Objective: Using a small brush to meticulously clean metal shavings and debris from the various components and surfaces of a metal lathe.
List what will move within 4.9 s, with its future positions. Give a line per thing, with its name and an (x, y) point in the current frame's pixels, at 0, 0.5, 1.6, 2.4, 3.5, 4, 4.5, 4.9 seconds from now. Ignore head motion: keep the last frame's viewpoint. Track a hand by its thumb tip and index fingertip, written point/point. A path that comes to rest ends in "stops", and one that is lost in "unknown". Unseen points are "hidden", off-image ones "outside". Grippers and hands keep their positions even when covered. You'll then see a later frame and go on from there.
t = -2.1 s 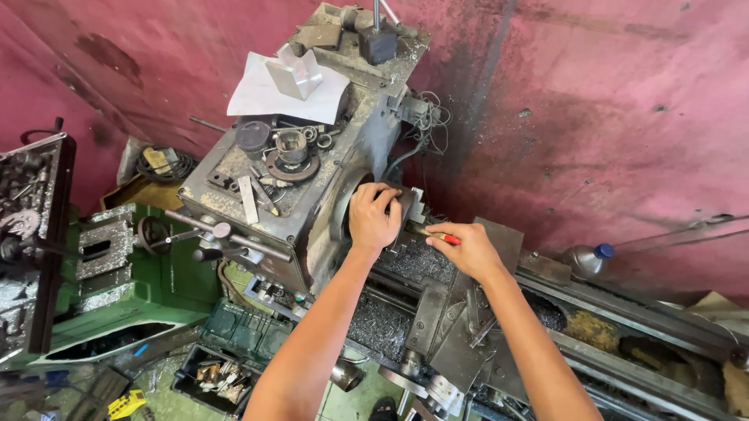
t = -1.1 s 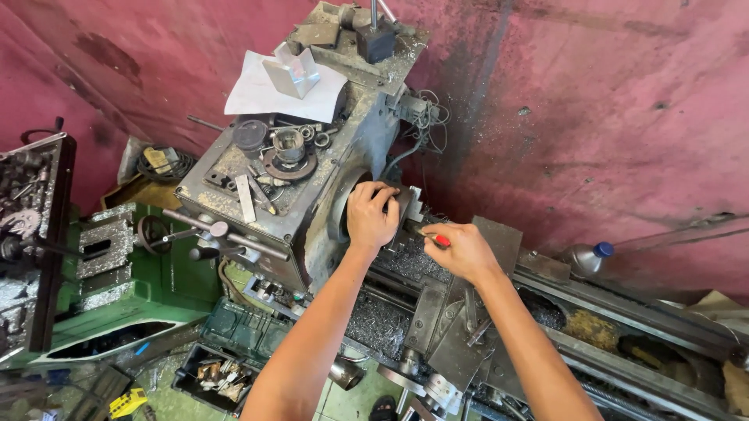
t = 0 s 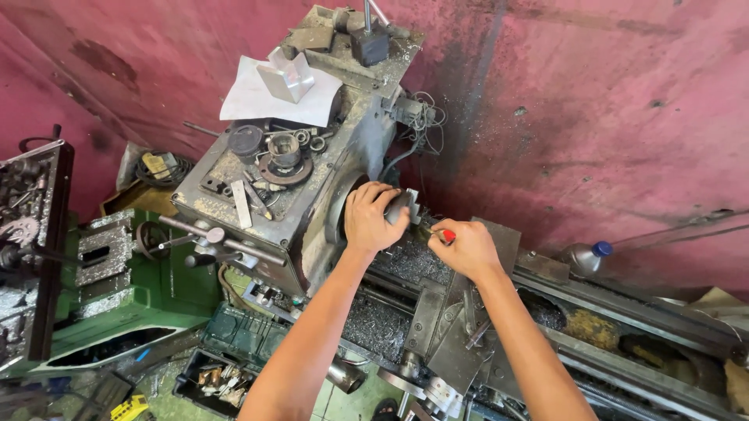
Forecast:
small paintbrush with red-tipped wooden handle: (435, 232) (433, 233) (435, 235) (429, 262) (423, 261) stops
right hand: (434, 239)/(433, 233) (430, 241)/(426, 232) (431, 246)/(431, 238) (427, 269)/(426, 266) (422, 264)/(418, 260) (420, 269)/(417, 261) (425, 272)/(422, 266) (424, 273)/(422, 266)

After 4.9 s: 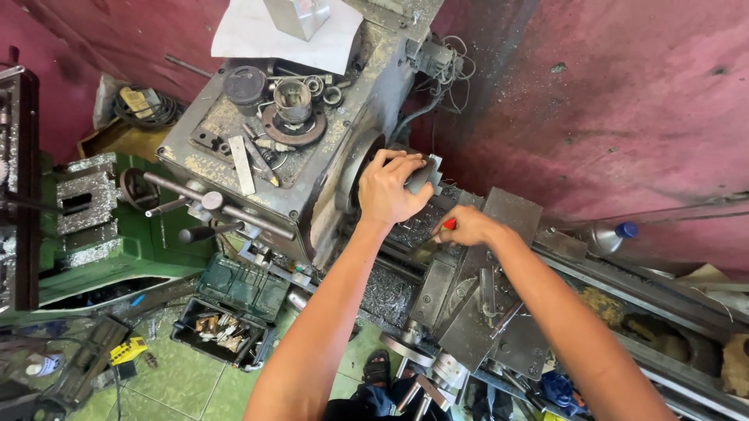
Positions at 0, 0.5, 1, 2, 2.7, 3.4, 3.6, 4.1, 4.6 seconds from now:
small paintbrush with red-tipped wooden handle: (437, 236) (440, 233) (440, 233) (526, 212) (530, 208) (549, 198) (542, 208) (555, 215) (564, 212)
left hand: (426, 182)/(424, 167) (426, 182)/(423, 167) (425, 181)/(423, 166) (438, 176)/(442, 161) (551, 286)/(525, 268) (532, 305)/(513, 276) (539, 304)/(519, 277) stops
right hand: (437, 244)/(434, 236) (438, 239)/(436, 235) (440, 236)/(439, 231) (523, 216)/(530, 207) (529, 210)/(525, 204) (547, 202)/(542, 193) (540, 212)/(534, 203) (553, 219)/(546, 213) (564, 217)/(558, 211)

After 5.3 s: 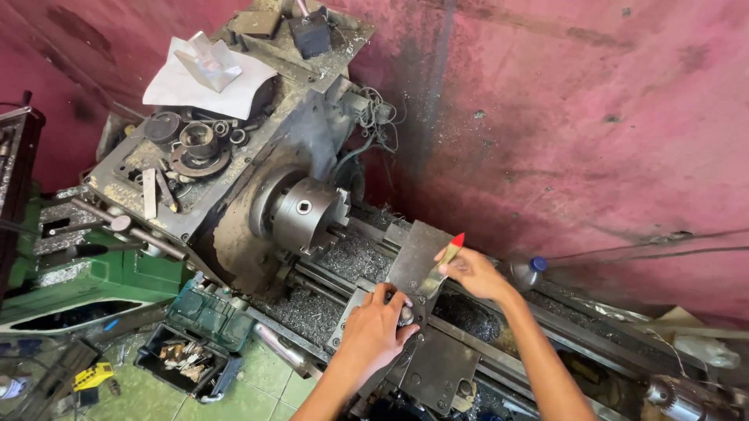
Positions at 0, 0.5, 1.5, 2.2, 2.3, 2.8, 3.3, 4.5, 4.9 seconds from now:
small paintbrush with red-tipped wooden handle: (444, 263) (435, 247) (428, 247) (425, 250) (419, 258) (436, 238) (425, 232) (432, 219) (434, 210)
right hand: (440, 268)/(437, 262) (434, 252)/(429, 246) (427, 250)/(423, 242) (423, 253)/(420, 242) (417, 261)/(412, 251) (433, 242)/(430, 234) (425, 236)/(422, 227) (431, 222)/(426, 213) (433, 214)/(430, 206)

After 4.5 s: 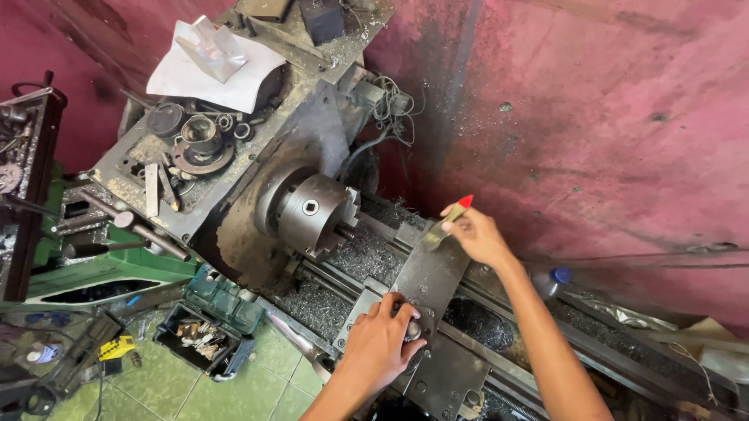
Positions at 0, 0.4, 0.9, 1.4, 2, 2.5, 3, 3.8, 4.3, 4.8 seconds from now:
small paintbrush with red-tipped wooden handle: (447, 222) (450, 213) (460, 231) (477, 231) (490, 251) (503, 232) (474, 212) (469, 205) (455, 205) (455, 207)
right hand: (445, 226)/(441, 216) (448, 217)/(446, 208) (455, 235)/(453, 228) (473, 237)/(470, 230) (493, 253)/(491, 251) (501, 237)/(500, 227) (473, 215)/(471, 207) (469, 208)/(467, 199) (455, 208)/(452, 199) (453, 210)/(453, 197)

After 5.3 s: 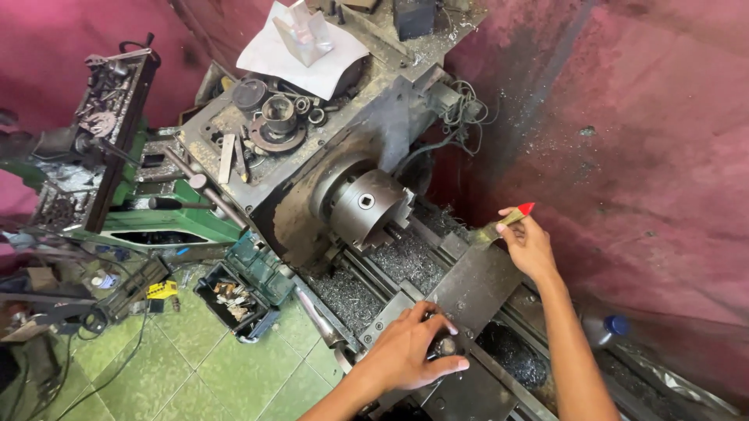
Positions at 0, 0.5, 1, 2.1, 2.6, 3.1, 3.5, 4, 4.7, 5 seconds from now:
small paintbrush with red-tipped wooden handle: (502, 223) (448, 206) (414, 199) (413, 193) (416, 187) (419, 185) (410, 189) (409, 187) (409, 188) (415, 182)
left hand: (470, 365)/(453, 331) (459, 317)/(442, 304) (377, 232)/(371, 209) stops
right hand: (501, 227)/(499, 217) (443, 213)/(442, 203) (410, 208)/(410, 198) (410, 202)/(407, 193) (409, 193)/(409, 184) (414, 191)/(414, 181) (411, 200)/(408, 192) (402, 197)/(401, 190) (400, 201)/(402, 186) (406, 185)/(410, 177)

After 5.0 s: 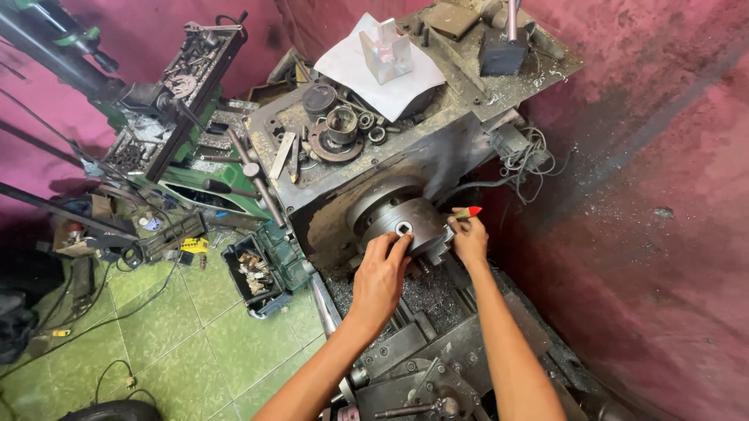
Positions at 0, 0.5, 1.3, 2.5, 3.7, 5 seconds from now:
small paintbrush with red-tipped wooden handle: (459, 214) (466, 221) (463, 261) (460, 282) (484, 266) (476, 257)
right hand: (448, 215)/(454, 207) (462, 226)/(462, 213) (460, 273)/(458, 260) (460, 293)/(460, 281) (480, 271)/(485, 258) (467, 258)/(474, 247)

